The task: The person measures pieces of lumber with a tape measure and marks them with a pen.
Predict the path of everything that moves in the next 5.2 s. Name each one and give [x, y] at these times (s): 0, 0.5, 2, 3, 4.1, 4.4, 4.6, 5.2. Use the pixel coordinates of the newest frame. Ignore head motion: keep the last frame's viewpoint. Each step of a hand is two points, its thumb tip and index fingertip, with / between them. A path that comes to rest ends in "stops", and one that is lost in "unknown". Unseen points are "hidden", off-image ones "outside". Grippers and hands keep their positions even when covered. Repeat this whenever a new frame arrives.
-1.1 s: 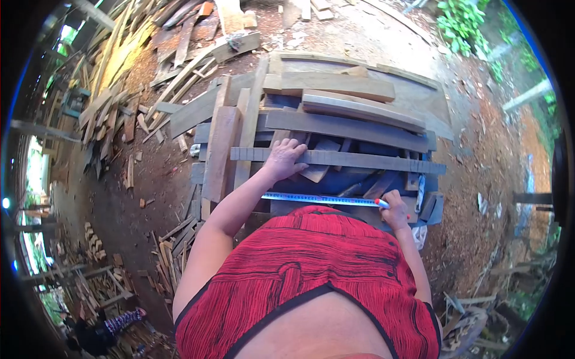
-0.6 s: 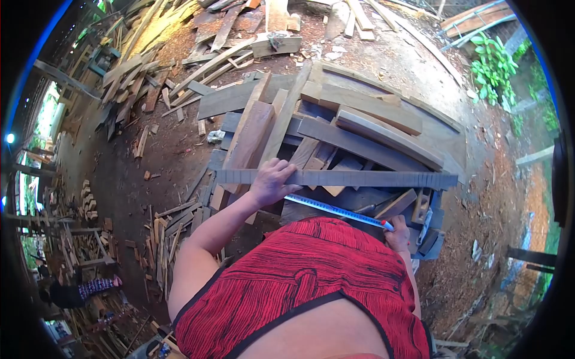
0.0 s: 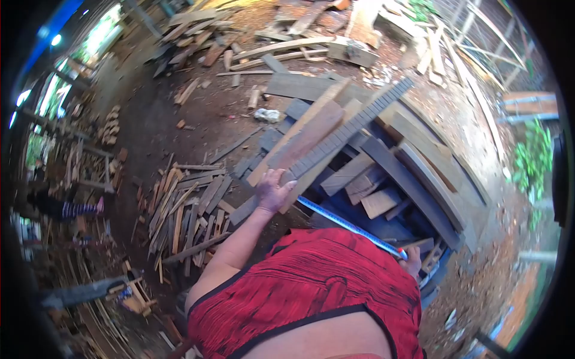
long gray wooden slat with cross marks: [335, 141] [318, 166] [317, 155] stops
blue measuring ruler strip: [350, 227] [329, 218] [356, 236] [336, 183] [354, 166] stops
blue and white marker pen with red tip: [403, 255] [403, 247] [422, 240] [405, 239] [396, 269] hidden hidden hidden
left hand: [296, 184]/[285, 172] [293, 193]/[281, 179] [354, 243]/[356, 220] [328, 204]/[324, 193] [356, 240]/[358, 227] [332, 235]/[332, 232] [343, 229]/[343, 227] [361, 225]/[360, 223]
right hand: [403, 257]/[405, 253] [402, 254]/[404, 247] [421, 242]/[423, 236] [400, 243]/[400, 232] [393, 271]/[395, 270] [378, 297]/[378, 297] [369, 299]/[368, 300] [361, 288]/[359, 288]

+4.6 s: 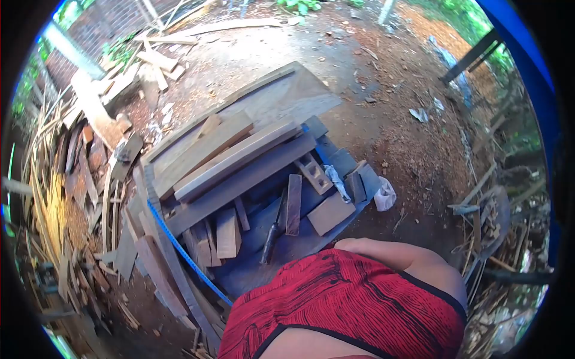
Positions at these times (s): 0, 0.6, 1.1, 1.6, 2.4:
blue and white marker pen with red tip: hidden hidden [321, 258] [325, 262] [332, 265]
left hand: [256, 262]/[256, 260] [257, 243]/[257, 240] [263, 259]/[263, 257] [280, 281]/[280, 278] outside
right hand: [333, 263]/[337, 258] [322, 262]/[324, 259] [322, 264]/[319, 257] [324, 271]/[322, 261] [330, 273]/[334, 264]

